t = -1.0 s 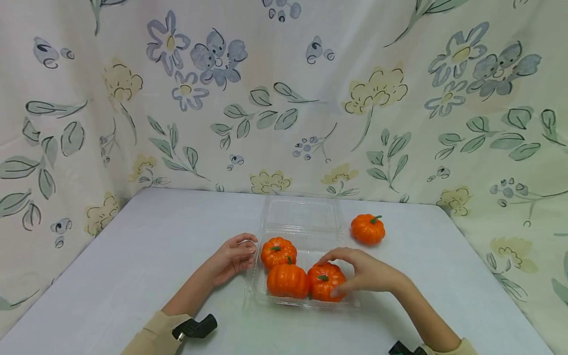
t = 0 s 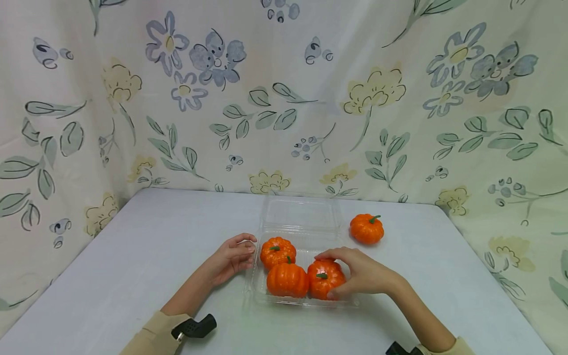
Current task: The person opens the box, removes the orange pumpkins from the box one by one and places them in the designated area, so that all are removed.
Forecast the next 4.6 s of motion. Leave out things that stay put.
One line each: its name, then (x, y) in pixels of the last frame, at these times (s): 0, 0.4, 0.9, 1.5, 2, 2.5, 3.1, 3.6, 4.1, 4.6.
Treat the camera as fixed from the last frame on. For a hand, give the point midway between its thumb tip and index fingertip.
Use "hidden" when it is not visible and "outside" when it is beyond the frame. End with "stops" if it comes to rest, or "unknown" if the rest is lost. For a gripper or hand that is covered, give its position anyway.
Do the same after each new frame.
small orange pumpkin: (326, 279) (326, 273) (328, 263) (331, 258) (339, 253) (351, 245) (367, 236) (383, 230) (394, 226) (405, 224)
right hand: (323, 279) (324, 272) (326, 263) (331, 257) (338, 250) (351, 243) (367, 234) (384, 226) (397, 220) (408, 218)

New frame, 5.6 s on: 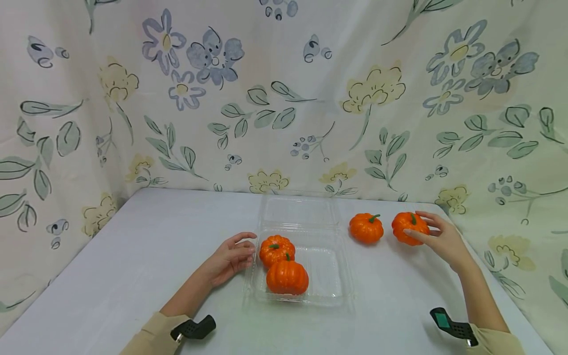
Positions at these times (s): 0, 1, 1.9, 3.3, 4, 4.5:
right hand: (414, 222) (413, 228) (409, 229) (414, 214) (397, 209) (378, 212)

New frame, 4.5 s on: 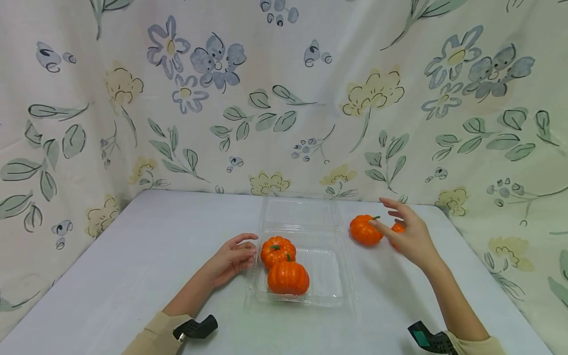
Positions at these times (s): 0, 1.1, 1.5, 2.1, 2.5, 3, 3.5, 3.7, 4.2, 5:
right hand: (377, 213) (336, 231) (324, 239) (312, 249) (308, 250) (300, 249) (290, 248) (286, 248) (280, 248) (275, 250)

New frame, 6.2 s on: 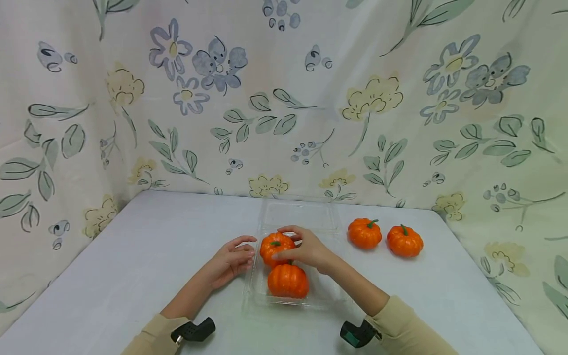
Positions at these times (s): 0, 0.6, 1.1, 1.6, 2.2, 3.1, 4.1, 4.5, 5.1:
small orange pumpkin: (278, 249) (278, 245) (280, 241) (285, 238) (294, 235) (315, 235) (332, 241) (339, 241) (350, 244)
small orange pumpkin: (288, 281) (288, 281) (287, 279) (288, 276) (291, 275) (307, 266) stops
right hand: (275, 245) (278, 240) (279, 236) (283, 232) (294, 229) (314, 228) (334, 234) (340, 235) (352, 237)

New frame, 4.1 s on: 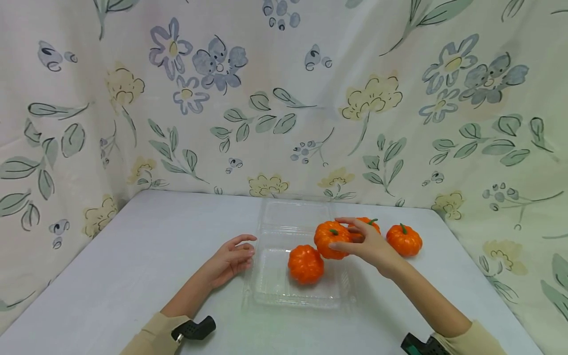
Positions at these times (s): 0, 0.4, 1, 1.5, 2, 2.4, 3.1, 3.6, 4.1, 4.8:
small orange pumpkin: (332, 240) (339, 240) (350, 243) (359, 247) (365, 249) (368, 252) (371, 259) (372, 263) stops
right hand: (334, 233) (339, 234) (351, 236) (362, 240) (368, 242) (370, 246) (374, 253) (375, 255) stops

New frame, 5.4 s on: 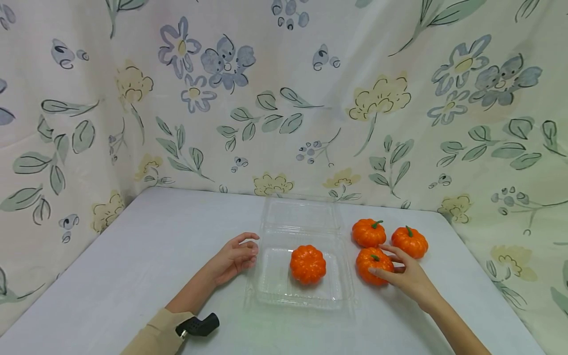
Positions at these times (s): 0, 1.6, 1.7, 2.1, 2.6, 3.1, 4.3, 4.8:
right hand: (377, 259) (379, 246) (378, 244) (368, 240) (357, 236) (343, 235) (316, 248) (310, 252)

